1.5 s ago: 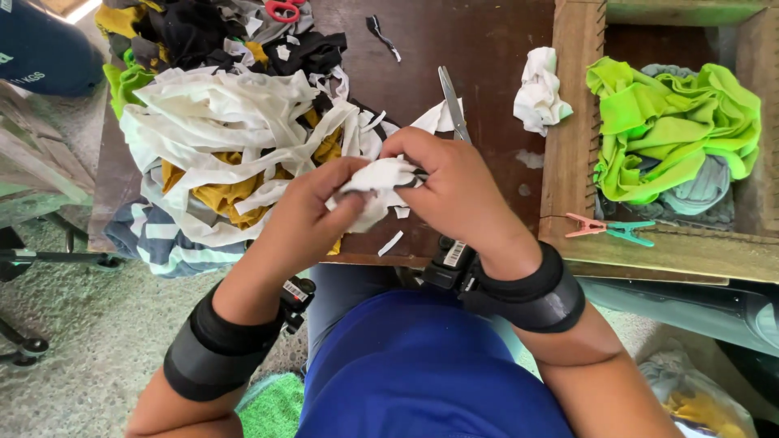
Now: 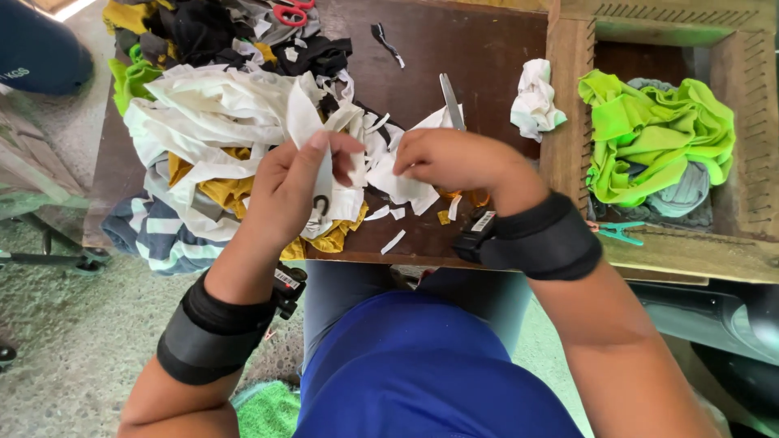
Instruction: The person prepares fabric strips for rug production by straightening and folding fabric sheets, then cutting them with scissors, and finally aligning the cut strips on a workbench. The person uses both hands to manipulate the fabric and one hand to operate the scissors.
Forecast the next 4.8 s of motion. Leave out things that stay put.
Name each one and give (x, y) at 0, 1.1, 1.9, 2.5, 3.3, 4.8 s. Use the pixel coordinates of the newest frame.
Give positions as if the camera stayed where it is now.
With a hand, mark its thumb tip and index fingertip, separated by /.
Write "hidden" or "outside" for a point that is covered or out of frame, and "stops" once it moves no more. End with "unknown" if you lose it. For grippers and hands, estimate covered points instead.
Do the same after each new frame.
white fabric strip with black marks: (312, 146) (295, 41) (460, 152) (421, 154) (424, 166) (418, 158)
white fabric strip with printed text: (405, 176) (427, 92) (512, 166) (483, 158) (477, 175) (458, 178)
left hand: (319, 135)/(357, 157) (348, 54)/(338, 43) (506, 203)/(505, 167) (461, 184)/(468, 168) (456, 181)/(461, 201) (455, 184)/(451, 169)
right hand: (413, 181)/(406, 178) (495, 130)/(492, 121) (521, 142)/(517, 158) (504, 175)/(506, 159) (504, 147)/(508, 127) (471, 174)/(468, 165)

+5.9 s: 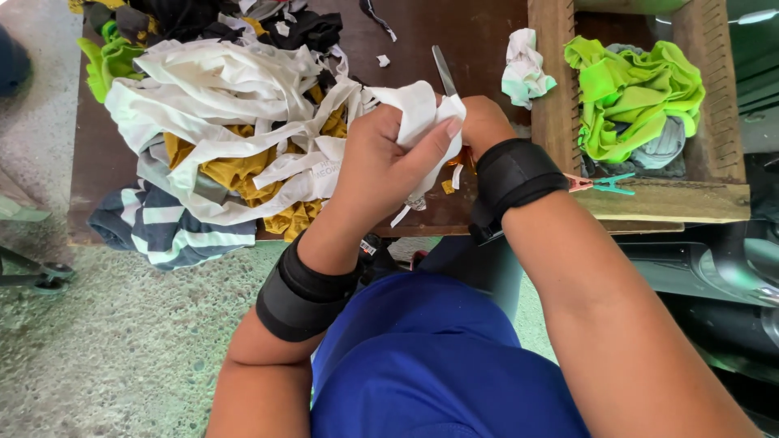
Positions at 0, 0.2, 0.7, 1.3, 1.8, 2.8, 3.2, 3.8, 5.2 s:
orange-handled scissors: (450, 92) (469, 98) (520, 35) (579, 31) (588, 27) (552, 55) (550, 60) (553, 71) (569, 89)
white fabric strip with black marks: (411, 107) (421, 111) (423, 110) (389, 80) (393, 65) (381, 96) (381, 103) (369, 92) (419, 94)
white fabric strip with printed text: (446, 131) (455, 134) (465, 129) (453, 96) (456, 61) (449, 90) (443, 95) (448, 97) (487, 126)
left hand: (452, 130)/(452, 123) (460, 133)/(452, 127) (460, 131)/(455, 119) (445, 94)/(447, 76) (453, 63)/(447, 51) (442, 103)/(431, 109) (436, 113)/(434, 105) (444, 109)/(420, 54) (485, 123)/(488, 104)
right hand: (444, 130)/(455, 126) (455, 120)/(476, 129) (547, 75)/(521, 34) (612, 116)/(560, 37) (616, 115)/(566, 43) (598, 120)/(544, 55) (598, 111)/(541, 59) (604, 104)/(546, 74) (596, 146)/(532, 105)

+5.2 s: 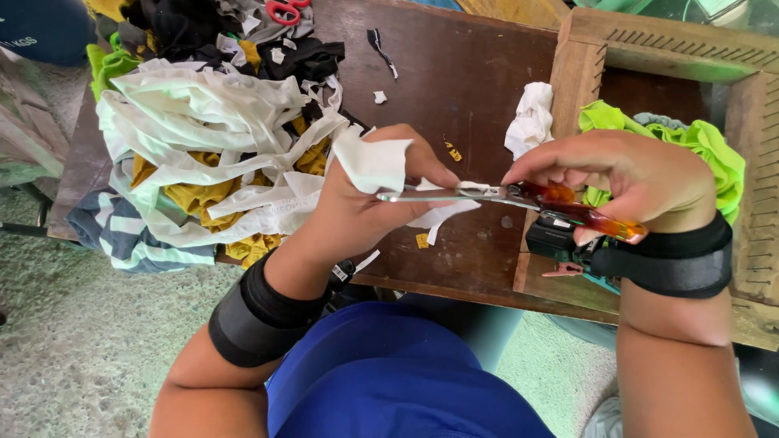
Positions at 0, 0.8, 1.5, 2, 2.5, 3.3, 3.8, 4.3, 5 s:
orange-handled scissors: (517, 197) (498, 105) (439, 122) (431, 126) stops
white fabric strip with black marks: (371, 162) (382, 145) (430, 148) (407, 131) (453, 156) (418, 141) (430, 146) (443, 156) (440, 172)
white fabric strip with printed text: (441, 207) (408, 187) (449, 185) (450, 155) (482, 174) (430, 189) (505, 108) (463, 195) (465, 200)
left hand: (441, 202)/(443, 185) (413, 175)/(404, 160) (443, 171)/(450, 151) (430, 154)/(439, 135) (482, 203)/(480, 162) (442, 160)/(448, 148) (415, 143)/(435, 142) (438, 180)/(450, 150) (464, 184)/(490, 157)
right hand: (578, 239)/(517, 179) (548, 144)/(526, 95) (469, 135)/(477, 141) (481, 162)/(480, 148) (495, 186)/(495, 175) (448, 188)/(451, 144) (500, 120)/(467, 108) (497, 160)/(476, 151) (483, 159)/(459, 147)

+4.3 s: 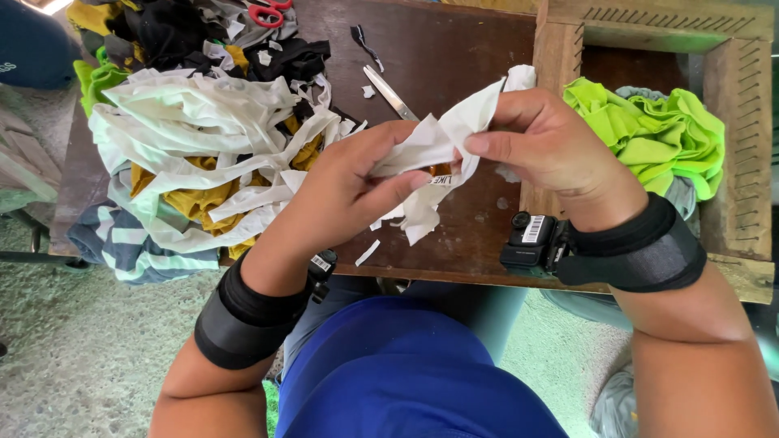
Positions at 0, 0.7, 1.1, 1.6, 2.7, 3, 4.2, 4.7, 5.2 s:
white fabric strip with black marks: (420, 146) (419, 162) (420, 168) (421, 164) (408, 119) (403, 106) (418, 132) (399, 140) (404, 153)
white fabric strip with printed text: (444, 183) (448, 187) (453, 188) (459, 175) (413, 174) (401, 184) (446, 156) (446, 123) (458, 138)
left hand: (417, 170)/(426, 139) (444, 171)/(465, 141) (440, 177)/(446, 158) (435, 168)/(427, 158) (423, 132)/(403, 126) (416, 115)/(399, 113) (447, 174)/(453, 160) (443, 136)/(443, 112) (443, 151)/(440, 131)
right hand: (474, 145)/(453, 138) (462, 145)/(437, 136) (455, 161)/(434, 157) (464, 145)/(460, 143) (436, 148)/(440, 135) (421, 155)/(421, 142) (450, 153)/(434, 147) (440, 141)/(439, 130) (454, 147)/(455, 139)

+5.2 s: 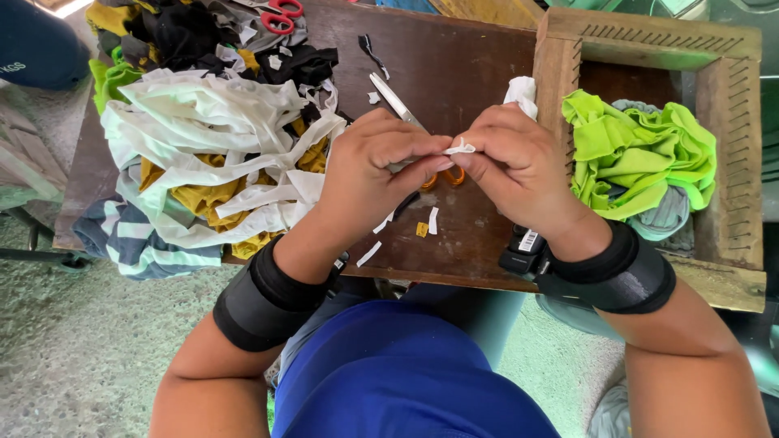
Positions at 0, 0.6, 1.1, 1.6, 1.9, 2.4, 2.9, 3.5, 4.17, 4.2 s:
white fabric strip with black marks: (408, 162) (442, 156) (443, 148) (447, 152) (438, 159) (427, 143) (381, 159) (370, 185) (366, 194) (366, 191)
white fabric strip with printed text: (460, 148) (465, 149) (457, 137) (486, 140) (463, 151) (445, 147) (425, 162) (412, 190) (436, 177) (436, 175)
left hand: (445, 161)/(443, 141) (442, 174)/(476, 151) (441, 156)/(451, 132) (438, 156)/(446, 133) (426, 152)/(430, 144) (426, 153)/(425, 137) (414, 163)/(410, 157) (375, 150)/(373, 148) (344, 193)/(328, 197) (336, 193)/(320, 198)
right hand: (456, 157)/(457, 150) (468, 165)/(473, 171) (458, 153)/(460, 137) (468, 144)/(471, 141) (463, 154)/(455, 154) (449, 154)/(442, 145) (442, 169)/(445, 167) (435, 183)/(445, 177) (443, 156)/(452, 151) (442, 154)/(451, 150)

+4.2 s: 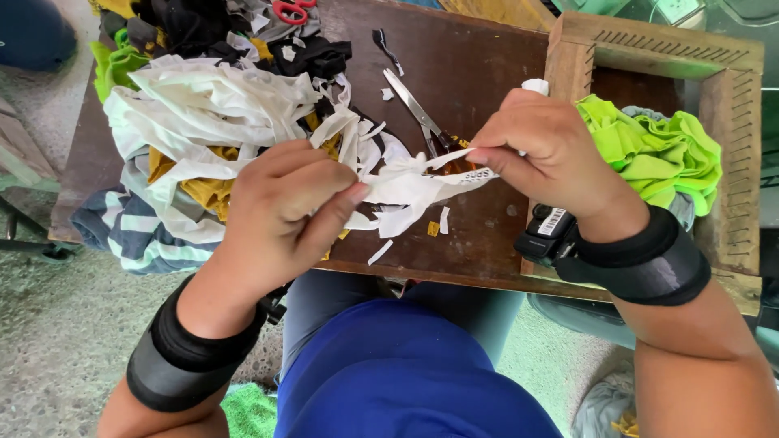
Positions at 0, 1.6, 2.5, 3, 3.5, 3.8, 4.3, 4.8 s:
orange-handled scissors: (432, 127) (409, 148) (497, 407) (502, 421) (484, 423) (459, 404) (441, 408) (476, 421)
white fabric strip with black marks: (392, 192) (364, 206) stops
white fabric strip with printed text: (463, 180) (363, 268) stops
left hand: (362, 192)/(345, 197) (344, 154)/(331, 150) (457, 389)/(453, 337) (460, 391)/(451, 346) (446, 404)/(444, 357) (440, 387)/(428, 348) (442, 392)/(416, 335) (451, 401)/(438, 359)
right hand: (468, 158)/(478, 155) (405, 153)/(396, 136) (462, 83)/(460, 107) (457, 92)/(453, 111) (451, 93)/(447, 111) (442, 98)/(439, 104) (432, 99)/(428, 102) (432, 99)/(428, 103)

